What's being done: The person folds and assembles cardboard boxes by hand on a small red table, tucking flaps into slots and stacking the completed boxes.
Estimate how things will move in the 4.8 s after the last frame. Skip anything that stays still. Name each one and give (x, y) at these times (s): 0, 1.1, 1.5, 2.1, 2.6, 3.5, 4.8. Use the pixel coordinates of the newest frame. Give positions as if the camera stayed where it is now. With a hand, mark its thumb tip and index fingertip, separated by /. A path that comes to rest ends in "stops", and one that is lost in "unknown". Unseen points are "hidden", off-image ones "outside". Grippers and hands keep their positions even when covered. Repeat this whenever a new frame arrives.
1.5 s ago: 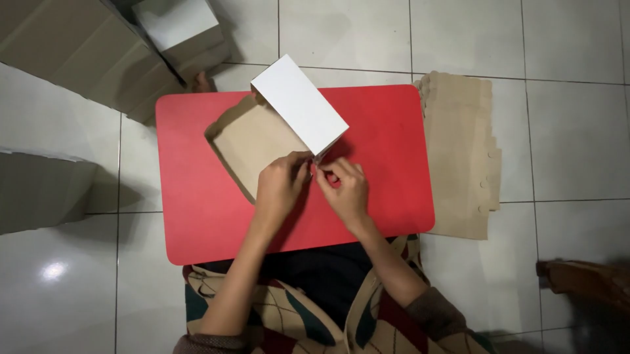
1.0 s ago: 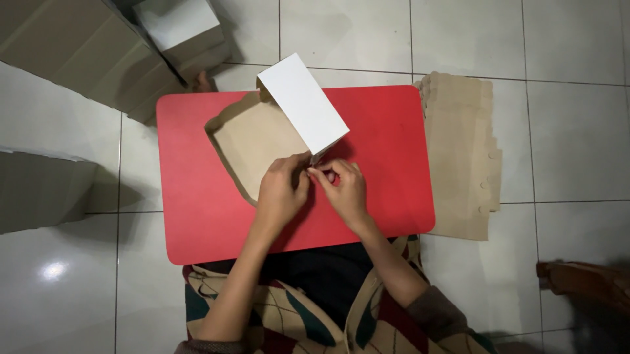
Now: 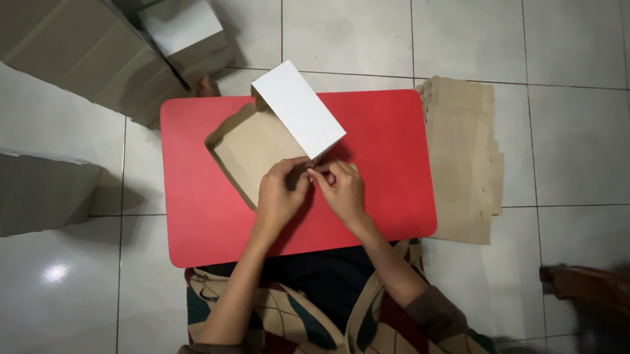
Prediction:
white cardboard box with scalloped lid: (278, 131) (281, 127) (279, 126) (305, 140) (329, 163) (327, 164) (308, 155)
left hand: (308, 176)/(310, 161) (250, 201)/(259, 162) (254, 192)/(251, 189) (299, 216)/(302, 186) (323, 224)/(335, 210) (314, 204)/(329, 172) (303, 152)/(292, 139)
right hand: (310, 174)/(318, 171) (314, 178)/(318, 177) (268, 200)/(270, 193) (328, 200)/(329, 194) (343, 214)/(349, 216) (338, 197)/(338, 199) (359, 160)/(360, 133)

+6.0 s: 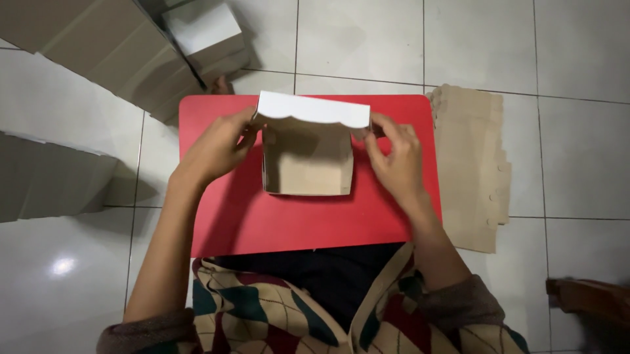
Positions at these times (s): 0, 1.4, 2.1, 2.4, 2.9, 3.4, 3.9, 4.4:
white cardboard box with scalloped lid: (311, 146) (352, 166) (362, 156) (359, 157) (360, 157) (340, 169) (337, 167) (346, 173)
left hand: (252, 136)/(262, 134) (303, 197)/(305, 168) (322, 208)/(302, 160) (310, 207)/(297, 161) (312, 204)/(305, 162) (287, 182)/(279, 142) (283, 178)/(272, 140) (300, 184)/(305, 156)
right hand: (367, 135)/(366, 116) (375, 177)/(381, 167) (327, 208)/(336, 208) (325, 207)/(331, 202) (335, 201)/(341, 203) (414, 221)/(433, 219) (482, 211)/(495, 203) (418, 143)/(416, 93)

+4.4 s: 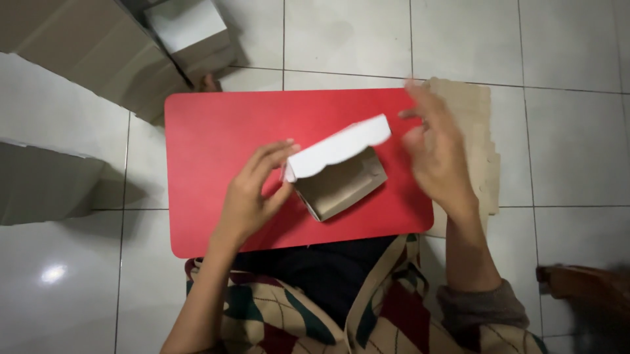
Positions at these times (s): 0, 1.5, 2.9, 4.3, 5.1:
white cardboard box with scalloped lid: (338, 167) (341, 164) (345, 164) outside outside
left hand: (291, 180)/(296, 151) (325, 217)/(349, 167) (359, 197)/(315, 149) outside outside
right hand: (408, 134)/(405, 84) (371, 179)/(376, 160) (383, 152)/(374, 137) outside outside

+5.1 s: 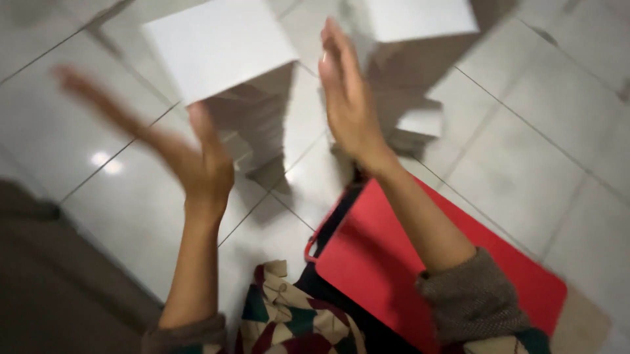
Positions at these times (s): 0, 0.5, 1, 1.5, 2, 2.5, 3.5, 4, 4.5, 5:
brown and white cardboard box blank: (585, 326) (585, 326) (366, 142) (340, 136) (328, 177) (212, 277) (199, 304) (163, 338) (187, 303) (183, 303)
left hand: (190, 103)/(84, 88) (281, 220)/(260, 212) (347, 187)/(344, 156) (312, 176)/(303, 177) (260, 166)/(253, 134) (197, 333)/(204, 308) outside/(209, 340) (182, 274)/(128, 273) (203, 266)/(172, 252) (205, 267)/(171, 251)
right hand: (326, 61)/(330, 22) (405, 164)/(421, 138) (402, 185)/(433, 167) (416, 149)/(419, 146) (418, 142)/(422, 104) (335, 266)/(322, 250) (315, 281)/(304, 268) (277, 215)/(271, 194) (269, 228)/(264, 200) (257, 229)/(250, 204)

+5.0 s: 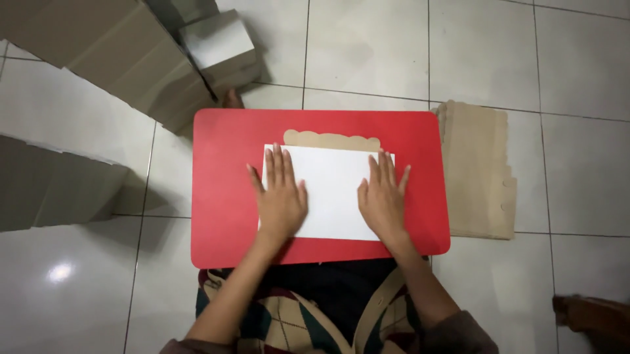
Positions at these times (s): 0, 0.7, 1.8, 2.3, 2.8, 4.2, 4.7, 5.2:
brown and white cardboard box blank: (331, 189) (328, 191) (367, 181) (342, 190) (335, 186) (313, 179) (328, 169) (326, 167)
left hand: (303, 184)/(286, 152) (327, 187)/(324, 153) (320, 191)/(312, 181) (377, 213)/(363, 211) (348, 202)/(348, 199) (351, 193)/(346, 176) (304, 284)/(319, 216) (288, 234)/(289, 228)
right hand: (364, 182)/(371, 158) (332, 179)/(329, 157) (429, 161)/(434, 164) (375, 219)/(383, 217) (381, 209)/(385, 213) (337, 220)/(369, 176) (375, 191)/(397, 174) (380, 188)/(397, 178)

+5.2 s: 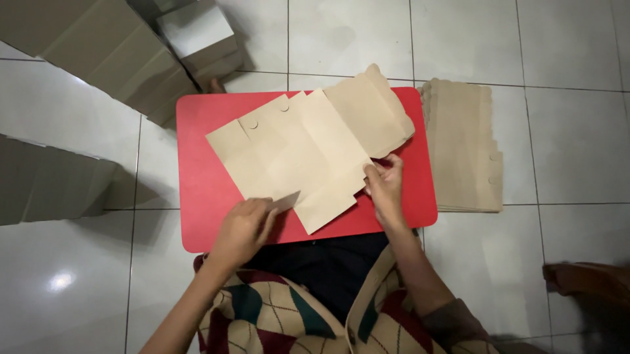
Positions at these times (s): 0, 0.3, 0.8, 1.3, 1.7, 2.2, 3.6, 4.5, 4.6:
brown and white cardboard box blank: (310, 148) (311, 142) (311, 138) (275, 149) (276, 147) (283, 141) (278, 140) (296, 143) (296, 143)
left hand: (276, 215)/(278, 210) (314, 203)/(309, 195) (306, 185)/(312, 174) (313, 193)/(317, 181) (311, 188)/(307, 200) (325, 158)/(304, 161) (317, 168)/(308, 167) (360, 221)/(342, 169) (355, 206)/(344, 175)
right hand: (366, 166)/(383, 155) (363, 160)/(369, 156) (345, 170)/(366, 158) (321, 193)/(333, 181) (319, 195)/(333, 181) (358, 188)/(366, 181) (322, 166)/(327, 166) (339, 167)/(384, 121) (340, 169)/(380, 123)

